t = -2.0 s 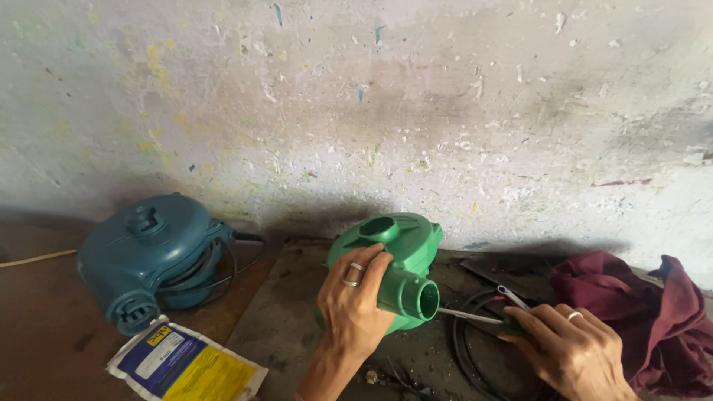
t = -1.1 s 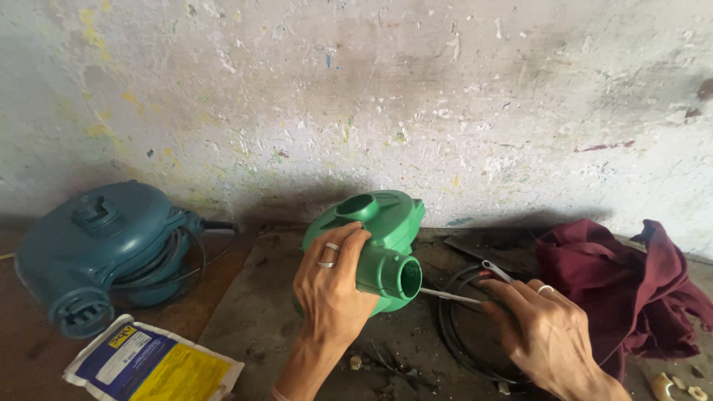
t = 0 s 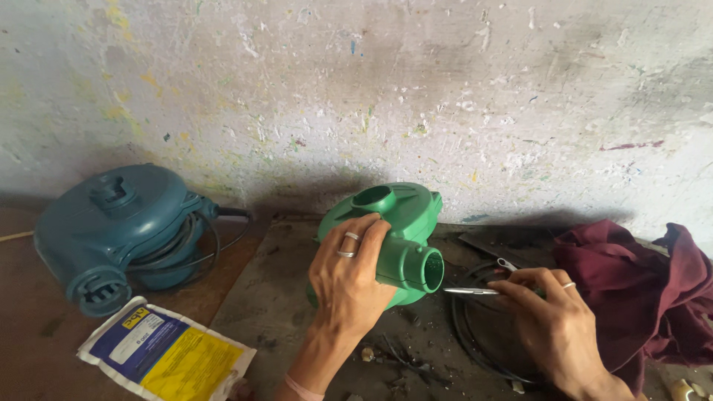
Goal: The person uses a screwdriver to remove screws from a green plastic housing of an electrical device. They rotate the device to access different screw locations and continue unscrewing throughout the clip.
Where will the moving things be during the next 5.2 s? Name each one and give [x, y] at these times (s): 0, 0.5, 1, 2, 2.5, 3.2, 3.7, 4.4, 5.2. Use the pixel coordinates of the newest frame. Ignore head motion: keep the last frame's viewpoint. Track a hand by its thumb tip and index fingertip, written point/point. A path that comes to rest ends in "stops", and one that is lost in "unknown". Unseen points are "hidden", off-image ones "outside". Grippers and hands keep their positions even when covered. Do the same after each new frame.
green-handled screwdriver: [507, 293] [482, 328] stops
right hand: [511, 303]/[497, 281] [460, 328]/[453, 312] [423, 327]/[425, 315] [434, 287]/[435, 273] [435, 290]/[433, 277] [437, 290]/[435, 275] [438, 286]/[437, 276] [434, 285]/[432, 275] [432, 281]/[437, 281]

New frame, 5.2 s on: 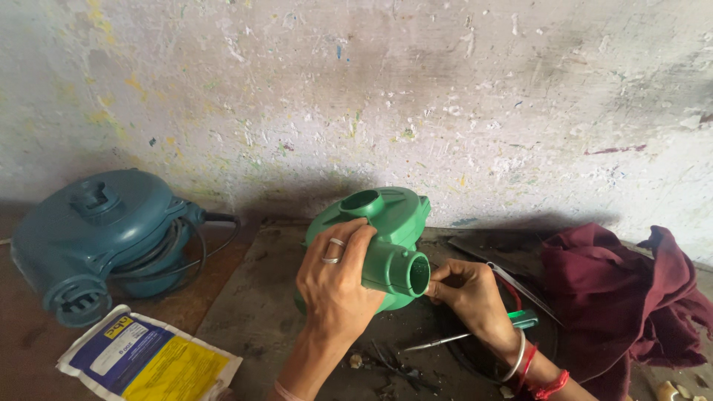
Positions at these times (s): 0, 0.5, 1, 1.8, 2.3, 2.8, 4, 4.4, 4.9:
green plastic blower housing: [367, 244] [366, 241] [367, 241] [354, 236] [336, 236] stops
green-handled screwdriver: [472, 333] [472, 333] [473, 334] [475, 289] [469, 272] [465, 280] [458, 288] [458, 289] [456, 297]
left hand: [382, 257]/[371, 229] [380, 258]/[370, 228] [376, 252]/[368, 227] [359, 240]/[347, 221] [344, 239]/[335, 217] stops
right hand: [424, 287]/[428, 287] [424, 286]/[430, 287] [462, 324]/[478, 307] [500, 302]/[495, 279] [498, 291]/[493, 266] [500, 293]/[486, 274] [494, 320]/[473, 283] [472, 303]/[477, 283] [459, 313]/[467, 291]

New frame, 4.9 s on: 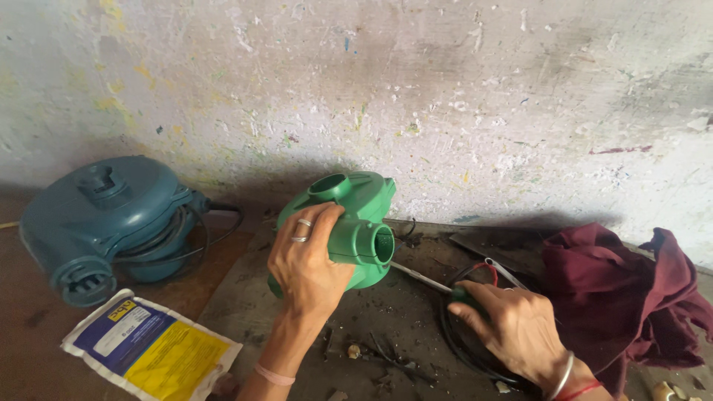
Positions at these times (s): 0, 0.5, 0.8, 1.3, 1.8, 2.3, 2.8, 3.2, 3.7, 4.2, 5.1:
green-handled screwdriver: [455, 292] [456, 287] [456, 287] [458, 289] [461, 288] [449, 307] [440, 323] stops
right hand: [457, 308]/[465, 287] [461, 304]/[469, 278] [464, 296]/[473, 283] [462, 305]/[468, 279] [468, 300]/[472, 279] [459, 317]/[461, 300] [434, 307]/[406, 292] [391, 294]/[391, 285] [398, 272]/[398, 258] [392, 271]/[394, 255] [392, 270]/[393, 259]

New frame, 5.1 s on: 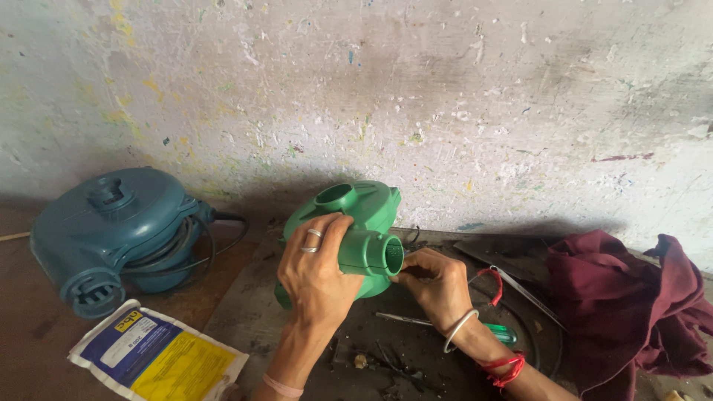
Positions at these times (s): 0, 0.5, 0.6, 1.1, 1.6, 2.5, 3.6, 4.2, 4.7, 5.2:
green-handled screwdriver: [448, 325] [448, 325] [448, 325] [448, 325] [448, 325] [462, 295] [463, 295] [465, 300] [467, 289] [465, 296]
right hand: [397, 277]/[399, 266] [396, 275]/[395, 264] [397, 274]/[396, 262] [401, 269]/[401, 263] [426, 276]/[430, 275] [476, 311]/[480, 292] [475, 314]/[480, 291] [473, 310]/[479, 293] [485, 303]/[485, 286] [477, 311]/[480, 293]

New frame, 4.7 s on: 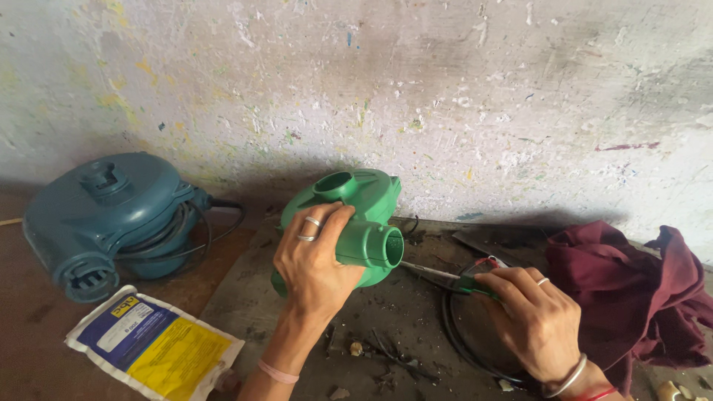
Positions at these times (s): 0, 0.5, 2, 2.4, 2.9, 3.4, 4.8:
right hand: [482, 295]/[482, 277] [473, 303]/[477, 284] [464, 304]/[462, 272] [466, 289]/[456, 277] [471, 305]/[468, 272] [466, 299]/[471, 281] [462, 304]/[459, 269]

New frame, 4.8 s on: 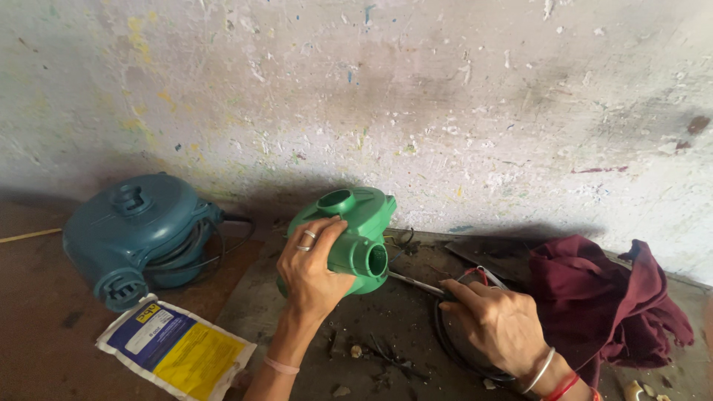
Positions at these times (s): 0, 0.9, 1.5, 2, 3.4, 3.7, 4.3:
green-handled screwdriver: [444, 293] [444, 292] [445, 290] [441, 307] [443, 290] [441, 305] [441, 296]
right hand: [446, 308]/[444, 277] [449, 307]/[453, 282] [472, 308]/[454, 276] [440, 319]/[441, 312] [454, 310]/[451, 280] [439, 308]/[437, 316] [444, 314]/[447, 288]

